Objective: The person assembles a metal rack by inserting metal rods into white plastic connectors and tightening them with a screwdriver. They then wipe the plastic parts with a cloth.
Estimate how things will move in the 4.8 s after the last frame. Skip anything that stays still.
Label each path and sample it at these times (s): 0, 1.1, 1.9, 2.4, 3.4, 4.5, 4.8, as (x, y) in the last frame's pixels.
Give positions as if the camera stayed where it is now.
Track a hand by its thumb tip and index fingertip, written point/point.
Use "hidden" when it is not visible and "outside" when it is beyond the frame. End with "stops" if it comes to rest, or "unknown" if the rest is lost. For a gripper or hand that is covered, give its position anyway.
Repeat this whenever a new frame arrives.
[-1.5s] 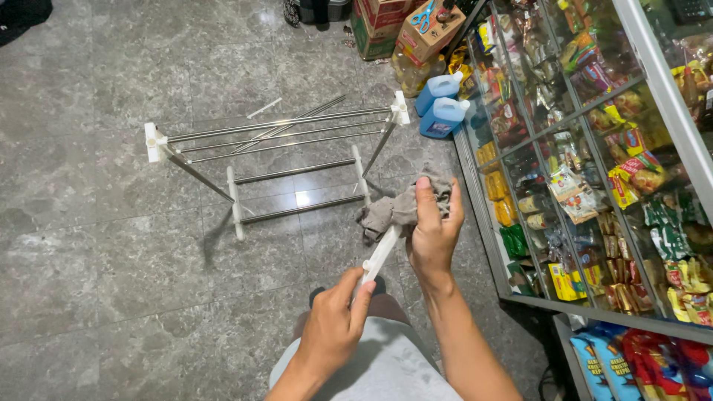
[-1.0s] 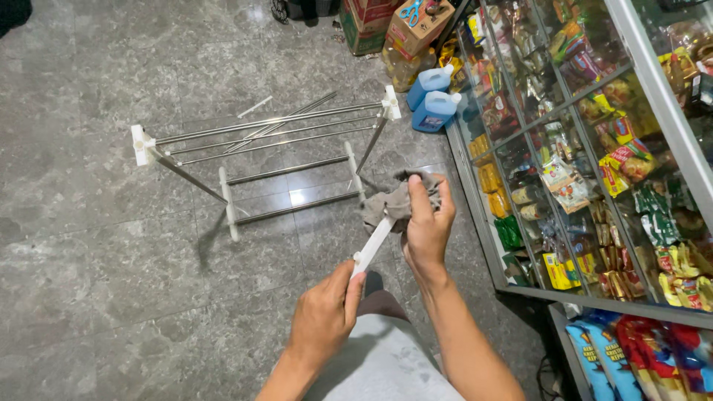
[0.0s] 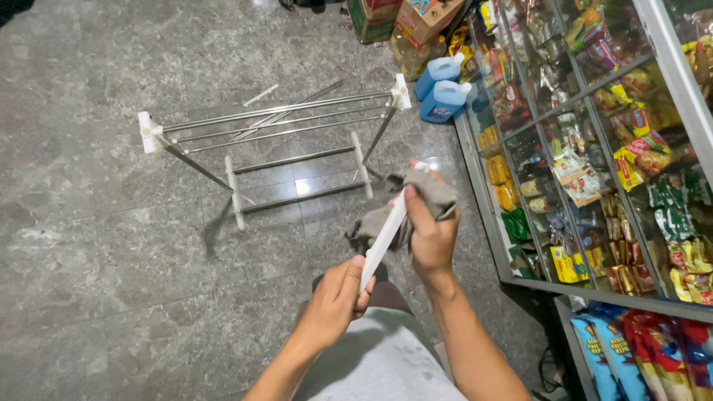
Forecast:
gray cloth: (410, 207) (385, 220) (380, 184) (374, 208) (437, 226) (377, 219) (376, 215)
white plastic connector bar: (389, 229) (375, 195) (367, 218) (388, 184) (310, 168) (387, 190) (391, 183)
left hand: (354, 257)/(366, 288) (354, 251)/(351, 256) (345, 250)/(348, 285) (348, 258)/(349, 290) (337, 213)/(354, 212) (366, 259)/(366, 265) (364, 262)/(364, 268)
right hand: (407, 193)/(414, 164) (365, 228)/(373, 221) (376, 192)/(372, 172) (360, 219)/(355, 206) (472, 209)/(450, 192) (378, 209)/(389, 203) (375, 215)/(382, 205)

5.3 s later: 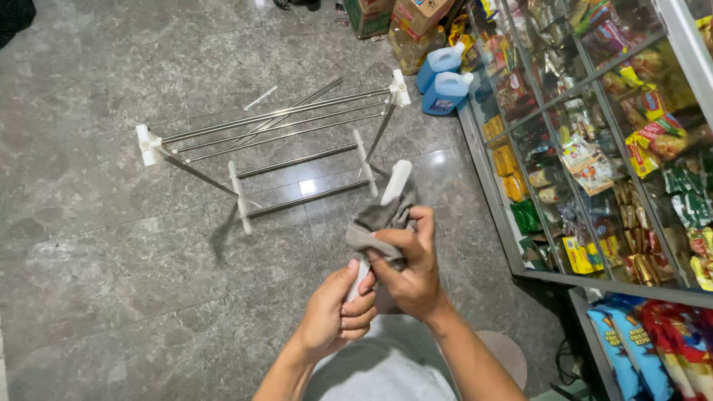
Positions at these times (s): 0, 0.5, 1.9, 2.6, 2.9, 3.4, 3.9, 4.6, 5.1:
gray cloth: (379, 226) (392, 202) (368, 233) (373, 224) (386, 200) (425, 191) (393, 213) (384, 192) (402, 192)
white plastic connector bar: (390, 197) (375, 247) (380, 201) (355, 263) (365, 236) (373, 214) (389, 210) (362, 238) (378, 233)
left hand: (350, 261)/(358, 292) (349, 275)/(354, 310) (350, 262)/(359, 279) (356, 269)/(361, 284) (356, 263)/(350, 267) (347, 249)/(359, 283) (367, 263)/(372, 286) (352, 261)/(351, 240) (359, 273)/(353, 247)
right hand: (372, 251)/(379, 236) (384, 208)/(394, 201) (362, 245)/(357, 238) (359, 236)/(358, 219) (389, 184)/(384, 184) (462, 167)/(434, 149) (418, 178)/(396, 189) (365, 210)/(369, 195) (409, 203)/(408, 188)

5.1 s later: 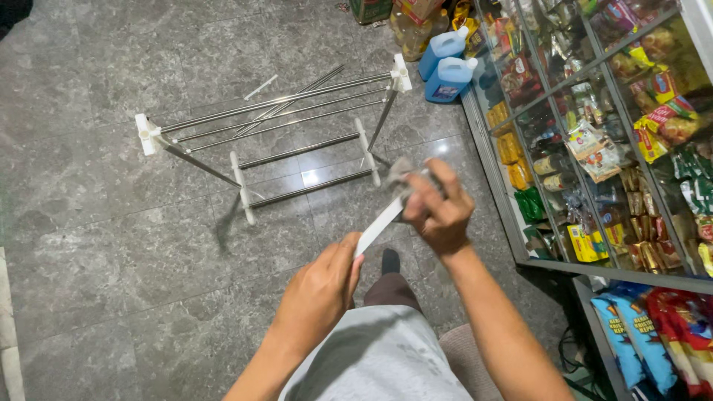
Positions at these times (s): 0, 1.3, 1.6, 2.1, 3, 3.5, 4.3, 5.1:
gray cloth: (407, 182) (386, 197) (422, 193) (490, 219) outside outside outside (488, 247)
white plastic connector bar: (382, 222) (404, 152) (418, 212) (476, 239) (703, 322) outside outside hidden
left hand: (363, 261)/(358, 236) (372, 221)/(377, 213) (395, 247)/(394, 241) (455, 263)/(447, 258) (664, 307)/(649, 314) outside outside (480, 254)/(479, 246)
right hand: (414, 192)/(413, 177) (381, 223)/(405, 191) (452, 169)/(433, 174) (506, 206)/(502, 204) outside outside outside (533, 243)/(512, 229)

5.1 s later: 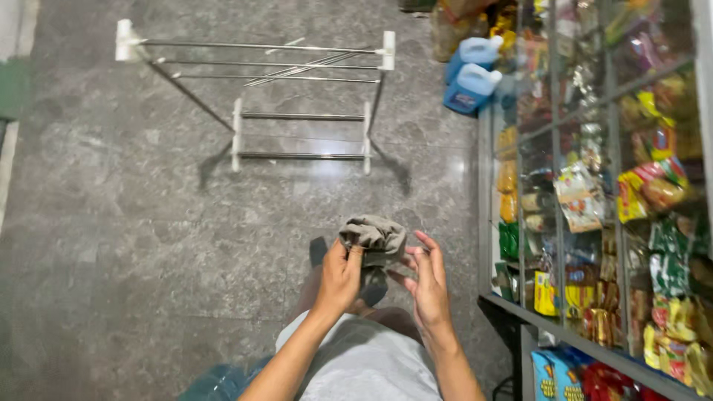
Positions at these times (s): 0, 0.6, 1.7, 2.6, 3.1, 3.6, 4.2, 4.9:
gray cloth: (373, 239) (48, 239) outside (218, 29) (264, 55) outside outside outside
white plastic connector bar: (285, 46) (285, 46) (285, 46) (285, 46) (287, 43) outside outside outside
left hand: (361, 243)/(367, 236) outside outside outside outside outside outside outside
right hand: (420, 251)/(413, 233) (107, 211)/(83, 230) outside (229, 21)/(232, 35) (271, 49)/(278, 56) outside outside outside

